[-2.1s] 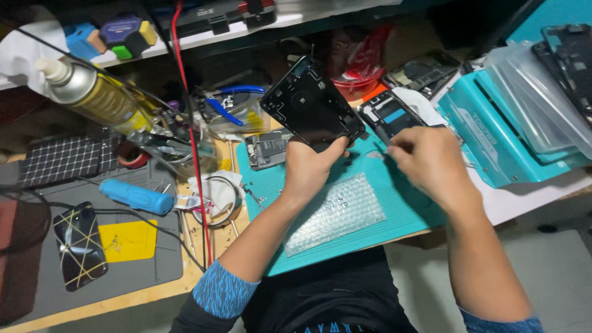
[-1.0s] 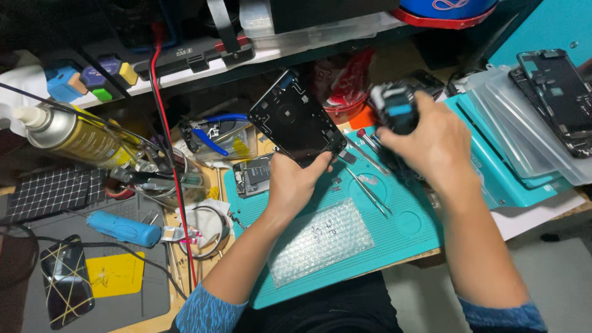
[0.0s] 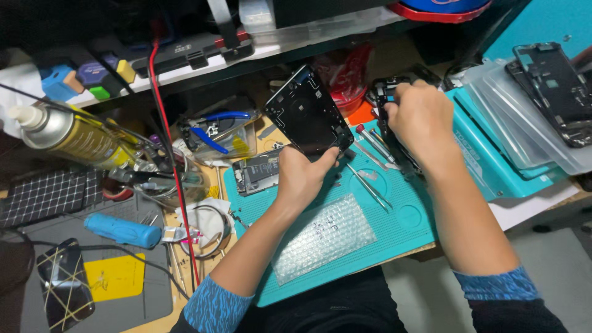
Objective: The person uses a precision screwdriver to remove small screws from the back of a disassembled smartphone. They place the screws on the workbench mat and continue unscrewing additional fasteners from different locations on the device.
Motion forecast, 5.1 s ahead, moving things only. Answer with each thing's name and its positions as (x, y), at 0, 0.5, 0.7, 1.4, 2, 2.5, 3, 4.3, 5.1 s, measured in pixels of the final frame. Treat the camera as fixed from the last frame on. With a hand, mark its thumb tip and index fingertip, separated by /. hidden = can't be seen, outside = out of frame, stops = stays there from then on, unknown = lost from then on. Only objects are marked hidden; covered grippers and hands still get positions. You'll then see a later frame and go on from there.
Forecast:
black phone back housing: (308, 114) (322, 112) (317, 113) (309, 102) (259, 106) (265, 129) (275, 125) (306, 96) (289, 80)
black phone frame with blue strips: (388, 100) (433, 82) stops
brass precision screwdriver: (356, 162) (356, 162) (356, 162) (356, 162) (356, 162) (356, 162) (357, 144) hidden (345, 142)
left hand: (334, 151)/(336, 150) (344, 146)/(344, 149) (339, 146)/(340, 149) (335, 137)/(338, 139) (295, 143)/(294, 141) (300, 163)/(299, 167) (318, 156)/(315, 152) (349, 122)/(349, 119) (339, 111)/(339, 108)
right hand: (386, 110)/(398, 97) (397, 146)/(399, 144) (392, 139)/(397, 137) (412, 95)/(417, 93) (375, 130)/(376, 120) (341, 152)/(358, 148) (355, 129)/(359, 140) (349, 153)/(350, 151) (353, 170)/(351, 166)

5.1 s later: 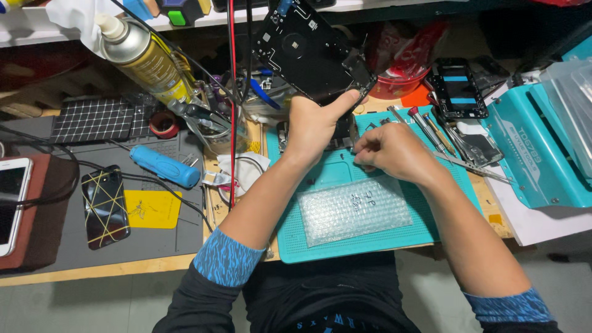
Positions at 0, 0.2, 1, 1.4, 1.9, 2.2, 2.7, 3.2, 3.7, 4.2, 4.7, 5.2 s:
black phone back housing: (313, 56) (314, 55) (313, 57) (309, 58) (301, 58) (301, 62) (305, 59) (341, 56) (323, 70) (337, 75) stops
brass precision screwdriver: (354, 131) (354, 131) (354, 131) (354, 131) (354, 131) (354, 131) (354, 131) (391, 115) (430, 97) (435, 98) (434, 105) (443, 97)
left hand: (355, 96)/(356, 93) (353, 95)/(354, 93) (353, 95)/(355, 89) (351, 96)/(355, 89) (347, 92)/(350, 85) (344, 92)/(349, 89) (349, 95)/(350, 85) (379, 104)/(376, 95) (353, 109)/(352, 107) (366, 114)/(361, 108) (367, 111)/(364, 107) (371, 115)/(369, 112)
right hand: (358, 160)/(357, 156) (362, 158)/(358, 145) (361, 162)/(361, 158) (359, 158)/(360, 150) (359, 157)/(363, 145) (358, 148)/(362, 149) (372, 151)/(369, 143) (376, 125)/(376, 121) (434, 95)/(431, 95) (421, 113)/(427, 100) (421, 122)/(425, 113) (428, 106)/(431, 101)

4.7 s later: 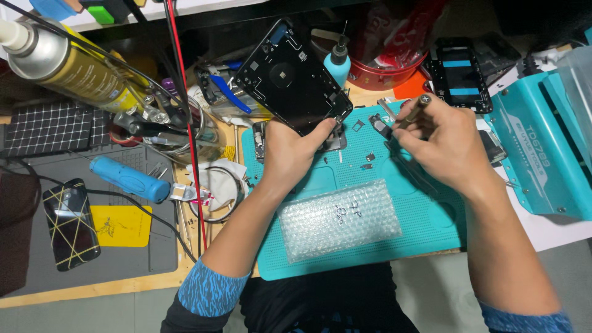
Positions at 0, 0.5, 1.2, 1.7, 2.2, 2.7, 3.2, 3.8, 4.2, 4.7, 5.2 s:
brass precision screwdriver: (412, 113) (422, 105) (400, 113) (407, 107) (421, 100) (406, 114) (411, 112) (390, 141) (386, 146) (428, 117) (416, 141)
left hand: (331, 123)/(329, 117) (337, 126)/(337, 121) stops
right hand: (398, 132)/(402, 121) (405, 115)/(408, 109) (383, 129)/(389, 117) (388, 119)/(396, 107) (403, 109)/(411, 95) (390, 124)/(396, 117) (396, 119)/(401, 115) (381, 150)/(389, 150) (378, 154)/(388, 153) (412, 122)/(427, 131) (406, 154)/(415, 150)

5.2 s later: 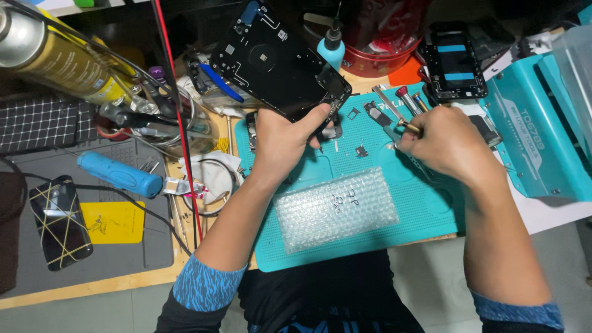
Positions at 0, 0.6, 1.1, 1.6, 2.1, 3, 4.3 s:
black phone back housing: (280, 63) (318, 74) (355, 69) (354, 48) (331, 53) (299, 61) (295, 68)
brass precision screwdriver: (413, 129) (422, 130) (435, 124) (443, 115) (442, 113) (417, 98) (424, 116)
small black phone speaker module: (377, 115) (377, 115) (377, 115) (377, 115) (377, 115) (383, 107) (388, 109)
left hand: (326, 105)/(327, 107) (356, 119)/(356, 117) (386, 115)/(384, 114) (387, 97)/(386, 96) (368, 100)/(366, 100) (340, 103)/(340, 104) (343, 104)/(344, 102)
right hand: (402, 143)/(412, 139) (411, 146)/(420, 142) (425, 135)/(434, 132) (437, 125)/(443, 124) (442, 117)/(443, 117) (397, 121)/(407, 108) (401, 111)/(411, 105)

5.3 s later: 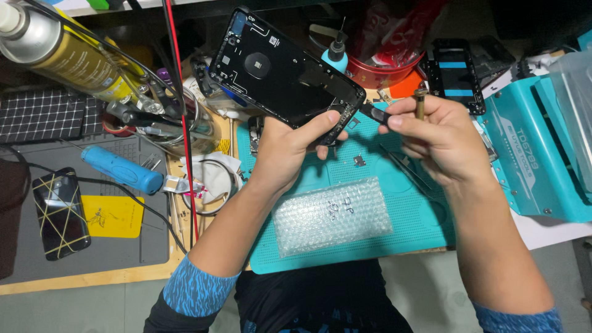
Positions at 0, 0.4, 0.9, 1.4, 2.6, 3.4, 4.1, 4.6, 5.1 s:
black phone back housing: (287, 75) (281, 75) (281, 82) (293, 96) (297, 103) (298, 98) (302, 99) (299, 100) (293, 99)
brass precision screwdriver: (420, 109) (407, 115) (376, 117) (368, 111) (366, 121) (404, 131) (426, 107) (411, 113) (412, 110)
left hand: (334, 115)/(338, 111) (324, 116)/(327, 116) (329, 110)/(331, 105) (332, 114)/(336, 107) (335, 124)/(339, 117) (331, 125)/(333, 117) (331, 127)/(329, 117) (329, 127)/(327, 119) (333, 132)/(333, 127)
right hand: (395, 120)/(390, 114) (391, 128)/(402, 120) (348, 119)/(349, 119) (343, 112)/(349, 124) (345, 121)/(357, 138) (392, 151)/(404, 146) (422, 82)/(404, 103) (391, 123)/(391, 114) (395, 115)/(392, 115)

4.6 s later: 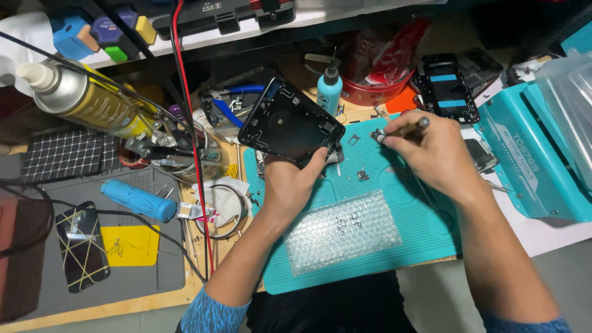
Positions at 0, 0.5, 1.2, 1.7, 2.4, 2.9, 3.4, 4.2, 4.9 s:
black phone back housing: (291, 126) (285, 127) (283, 131) (282, 126) (284, 131) (285, 130) (298, 111) (312, 110) (305, 108)
brass precision screwdriver: (407, 130) (407, 128) (405, 136) (410, 136) (400, 142) (395, 145) (430, 127) (393, 124) (387, 128)
left hand: (324, 151)/(322, 143) (328, 156)/(328, 151) (326, 154)/(326, 146) (325, 150)/(324, 143) (326, 153)/(326, 150) (324, 154)/(324, 150) (315, 160)/(298, 129) (326, 171)/(322, 157) (320, 167)/(316, 159)
right hand: (387, 141)/(386, 132) (390, 133)/(388, 133) (395, 133)/(395, 141) (396, 147)/(397, 139) (387, 154)/(393, 141) (385, 157)/(390, 145) (420, 130)/(425, 116) (384, 125)/(394, 121) (372, 136)/(387, 123)

